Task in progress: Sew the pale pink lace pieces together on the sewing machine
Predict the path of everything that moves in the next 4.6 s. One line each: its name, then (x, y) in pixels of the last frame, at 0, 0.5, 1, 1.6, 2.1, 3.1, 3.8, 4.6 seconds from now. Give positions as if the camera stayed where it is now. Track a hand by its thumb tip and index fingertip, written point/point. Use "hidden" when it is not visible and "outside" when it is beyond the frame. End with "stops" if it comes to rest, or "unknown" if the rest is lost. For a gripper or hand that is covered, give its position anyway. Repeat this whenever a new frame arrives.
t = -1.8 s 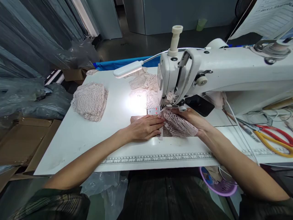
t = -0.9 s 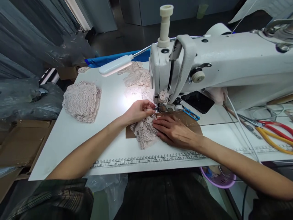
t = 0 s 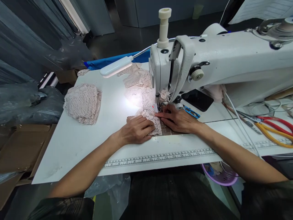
left hand: (152, 134)/(154, 131) (153, 133)/(157, 130) (155, 134)/(158, 131) (156, 133)/(156, 119) (156, 129)/(155, 117) (156, 130)/(156, 117) (156, 125)/(158, 114) (156, 124)/(158, 113)
right hand: (163, 120)/(155, 115) (165, 122)/(157, 117) (165, 122)/(156, 118) (167, 127)/(156, 125) (166, 127)/(157, 124) (166, 127)/(157, 124) (166, 124)/(157, 122) (166, 124)/(157, 122)

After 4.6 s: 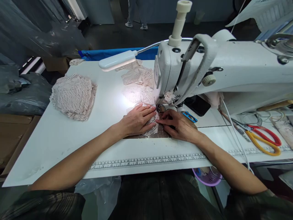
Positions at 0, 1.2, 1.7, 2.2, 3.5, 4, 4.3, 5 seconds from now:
pale pink lace piece: (148, 121) (148, 121) (149, 120) (150, 119) (149, 110) (149, 110) (150, 109) (147, 110)
left hand: (154, 125)/(156, 114) (154, 126)/(157, 116) (154, 125)/(157, 117) (154, 124)/(157, 116) (153, 114)/(155, 115) (153, 122)/(154, 123) (154, 122)/(156, 123) (155, 124)/(156, 124)
right hand: (164, 127)/(155, 124) (165, 126)/(155, 124) (165, 127)/(155, 123) (163, 125)/(156, 121) (164, 127)/(156, 122) (165, 129)/(156, 126) (165, 128)/(156, 126) (164, 124)/(156, 116)

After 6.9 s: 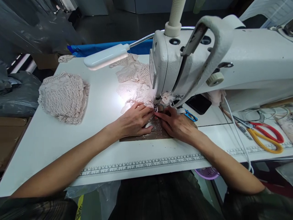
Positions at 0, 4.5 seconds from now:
left hand: (153, 127)/(154, 117) (89, 112)/(101, 112)

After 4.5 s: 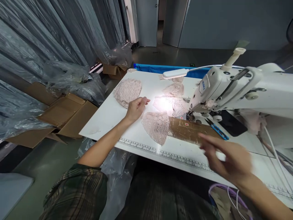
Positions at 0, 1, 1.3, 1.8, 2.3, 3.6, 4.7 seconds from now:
pale pink lace piece: (156, 126) (172, 123) (176, 150) (172, 131) (171, 130) (174, 130) (172, 122)
left hand: (148, 100)/(151, 104) (182, 134)/(185, 133) (179, 131)/(179, 128) (177, 109)/(177, 107) unknown

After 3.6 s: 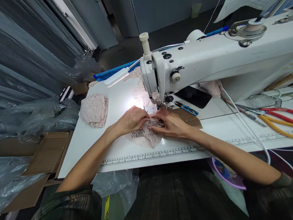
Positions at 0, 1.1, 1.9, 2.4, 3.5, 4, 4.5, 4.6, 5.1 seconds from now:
pale pink lace piece: (147, 131) (145, 122) (144, 120) (143, 121) (145, 120) (145, 119) (145, 118) (145, 118) (145, 122)
left hand: (148, 120)/(148, 121) (152, 136)/(152, 134) (155, 130)/(157, 129) (156, 133)/(156, 132) (155, 131)/(158, 129) (155, 131)/(157, 129) (156, 132)/(157, 129) (157, 135)/(157, 129) (155, 129)/(157, 122)
right hand: (151, 128)/(151, 121) (163, 118)/(158, 115) (164, 120)/(157, 116) (164, 118)/(156, 113) (166, 122)/(158, 120) (171, 118)/(160, 116) (165, 126)/(156, 124) stops

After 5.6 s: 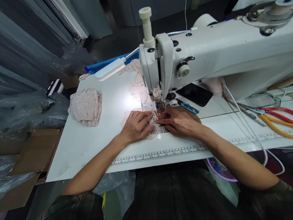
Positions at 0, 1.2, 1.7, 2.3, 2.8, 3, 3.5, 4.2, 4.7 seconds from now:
pale pink lace piece: (142, 122) (140, 124) (115, 136) (90, 133) stops
pale pink lace piece: hidden hidden hidden (81, 109) (145, 130) (143, 127) (145, 126) (161, 154) (150, 128)
left hand: (152, 127)/(154, 118) (135, 101)/(137, 103) (116, 132)/(117, 133) (76, 114)/(79, 117) (142, 130)/(145, 130) (132, 118)/(134, 117) (139, 122)/(139, 122) (153, 142)/(145, 141) (150, 108)/(150, 105)
right hand: (166, 125)/(156, 123) (164, 123)/(156, 124) (165, 127)/(153, 118) (164, 126)/(156, 122) (164, 122)/(157, 119) (165, 121)/(157, 119) (160, 129)/(150, 124) (168, 149)/(170, 152) (162, 113)/(162, 116)

